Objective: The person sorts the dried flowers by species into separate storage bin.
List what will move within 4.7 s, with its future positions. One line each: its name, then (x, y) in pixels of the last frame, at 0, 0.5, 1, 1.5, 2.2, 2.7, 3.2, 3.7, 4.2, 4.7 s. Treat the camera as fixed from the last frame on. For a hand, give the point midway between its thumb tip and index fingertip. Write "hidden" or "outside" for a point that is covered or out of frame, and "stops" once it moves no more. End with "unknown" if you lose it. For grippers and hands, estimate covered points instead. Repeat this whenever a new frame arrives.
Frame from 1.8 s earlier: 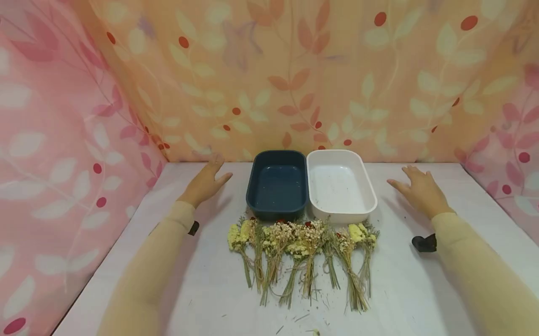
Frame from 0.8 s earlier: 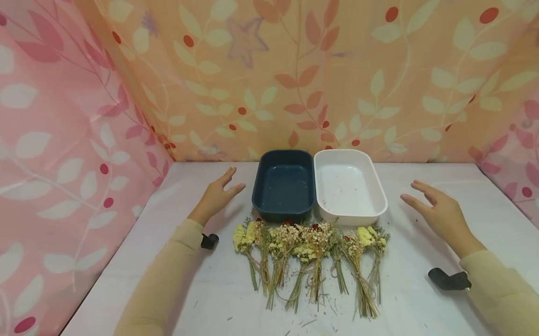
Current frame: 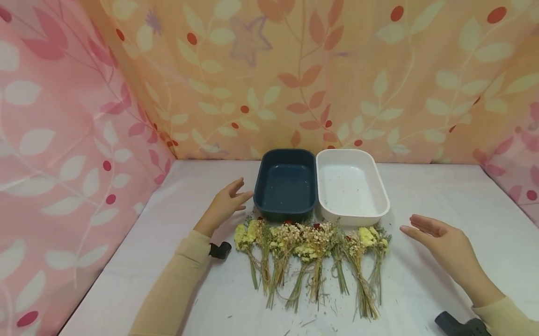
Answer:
yellow dried flower bunch: (378, 250) (378, 250) (378, 250) (378, 250) (375, 250) (374, 250) (379, 248) (387, 245) (398, 241) (408, 237)
left hand: (246, 184) (250, 188) (256, 190) stops
right hand: (407, 222) (399, 241) (392, 250) (386, 258) (378, 264) (374, 269) (378, 265) (383, 262) (393, 257) (402, 250)

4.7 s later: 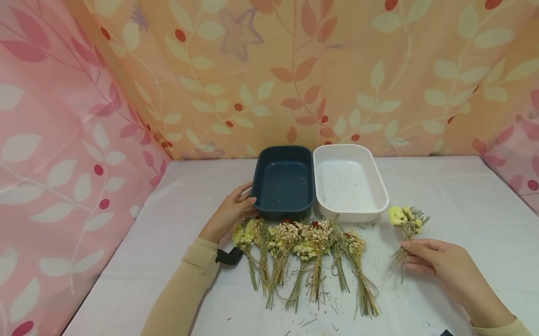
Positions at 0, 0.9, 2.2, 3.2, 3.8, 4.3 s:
yellow dried flower bunch: (408, 232) (391, 206) (353, 172) (342, 170) (336, 176) (335, 179)
right hand: (403, 247) (387, 222) (350, 185) (341, 181) (334, 185) (333, 188)

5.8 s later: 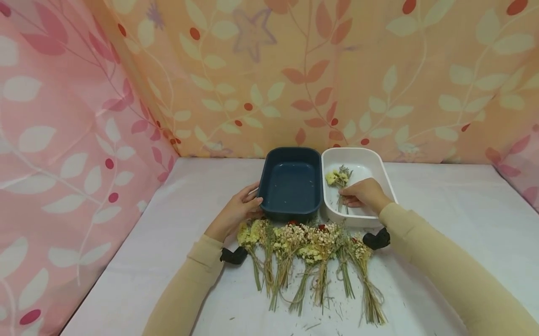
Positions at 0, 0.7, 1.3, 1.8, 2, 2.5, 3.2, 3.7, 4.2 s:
right hand: (340, 194) (342, 192) (352, 191) (365, 209) (370, 216) (380, 234) (380, 252) (376, 264) (369, 271)

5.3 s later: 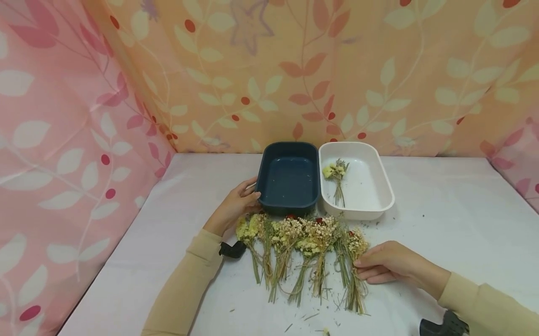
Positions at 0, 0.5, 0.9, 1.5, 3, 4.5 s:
cream and red dried flower bunch: (356, 263) (357, 258) (366, 259) (373, 258) (317, 187) (279, 168)
right hand: (355, 267) (354, 259) (365, 259) (371, 258) (317, 185) (276, 165)

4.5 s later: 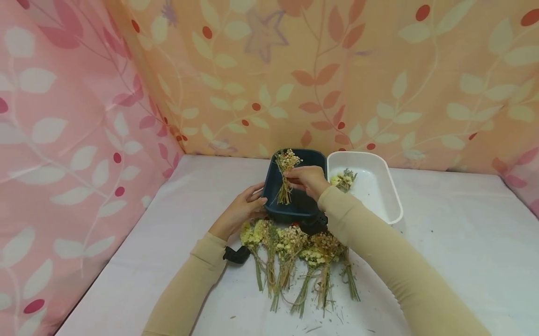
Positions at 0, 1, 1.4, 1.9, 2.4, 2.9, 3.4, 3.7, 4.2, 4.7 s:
cream and red dried flower bunch: (286, 175) (285, 186) stops
right hand: (284, 171) (283, 183) (283, 187) (285, 187) (289, 179) (300, 182) (327, 201) (345, 213) (369, 233) (360, 246)

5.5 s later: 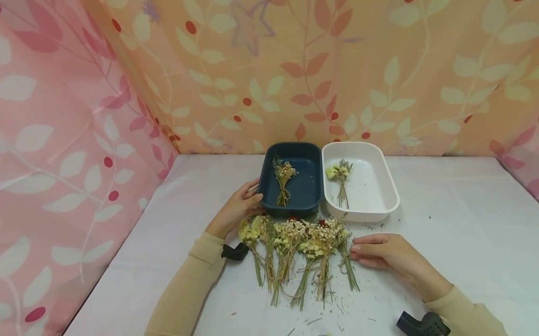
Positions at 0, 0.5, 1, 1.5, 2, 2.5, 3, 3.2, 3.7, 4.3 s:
yellow dried flower bunch: (344, 249) (343, 250) (342, 250) (339, 252) (337, 254) (344, 252) (358, 249) (362, 251) (374, 251) (377, 235)
right hand: (350, 248) (348, 252) (345, 256) (341, 259) (336, 260) (339, 259) (355, 257) (361, 258) (375, 264) (378, 246)

